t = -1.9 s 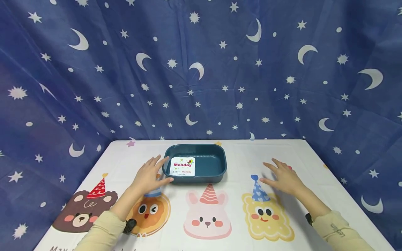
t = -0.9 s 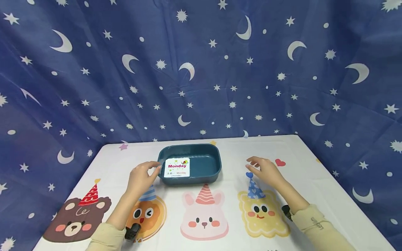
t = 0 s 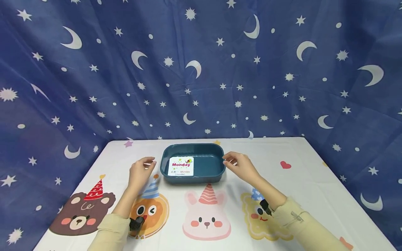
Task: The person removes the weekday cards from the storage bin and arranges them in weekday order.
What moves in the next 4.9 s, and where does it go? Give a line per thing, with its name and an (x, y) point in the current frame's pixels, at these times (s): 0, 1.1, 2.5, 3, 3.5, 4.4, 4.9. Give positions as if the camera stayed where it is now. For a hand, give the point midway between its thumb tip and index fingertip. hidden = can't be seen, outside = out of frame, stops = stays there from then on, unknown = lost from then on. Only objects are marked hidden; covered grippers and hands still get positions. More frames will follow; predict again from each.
left hand: (154, 160) (162, 157) stops
right hand: (223, 161) (200, 156) unknown

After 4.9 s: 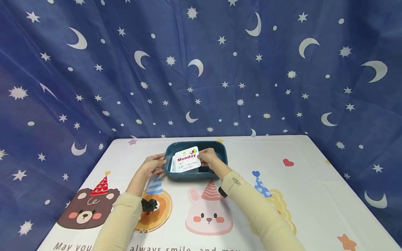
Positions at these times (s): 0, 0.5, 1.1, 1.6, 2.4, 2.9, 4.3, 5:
white Monday card: (187, 159) (196, 155) (209, 159) (231, 165) (246, 160) (238, 155) stops
right hand: (197, 156) (205, 150) (222, 155) (241, 162) (255, 159) (248, 154) (247, 155) (246, 149)

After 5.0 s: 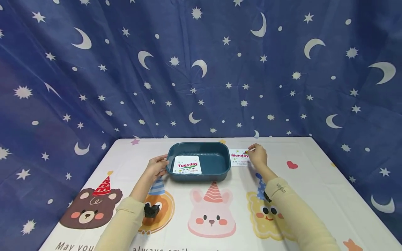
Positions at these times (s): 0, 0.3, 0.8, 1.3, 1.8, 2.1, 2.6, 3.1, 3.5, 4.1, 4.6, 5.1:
right hand: (249, 151) (246, 151) (232, 152) (217, 153) (209, 156) (206, 159) (202, 162) (198, 163) (195, 163) (194, 165) (197, 163) (201, 158)

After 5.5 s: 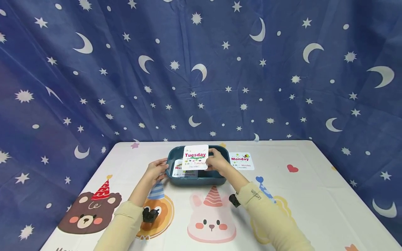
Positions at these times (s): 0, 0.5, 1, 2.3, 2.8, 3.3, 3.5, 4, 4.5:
white Tuesday card: (195, 158) (203, 156) (214, 160) (252, 172) (261, 170) (269, 165) (269, 162) (269, 158) (265, 159)
right hand: (205, 157) (212, 156) (224, 159) (261, 170) (271, 169) (277, 163) (278, 161) (279, 157) (276, 160)

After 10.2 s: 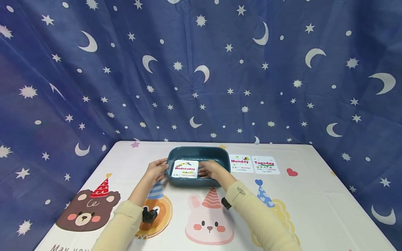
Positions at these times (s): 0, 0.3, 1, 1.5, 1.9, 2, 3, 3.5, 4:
white Wednesday card: (185, 169) (184, 168) (184, 168) (185, 168) (186, 168) (186, 168) (195, 162) (200, 160) (208, 165)
right hand: (197, 165) (197, 164) (194, 167) (196, 169) (197, 168) (197, 168) (204, 162) (210, 160) (218, 164)

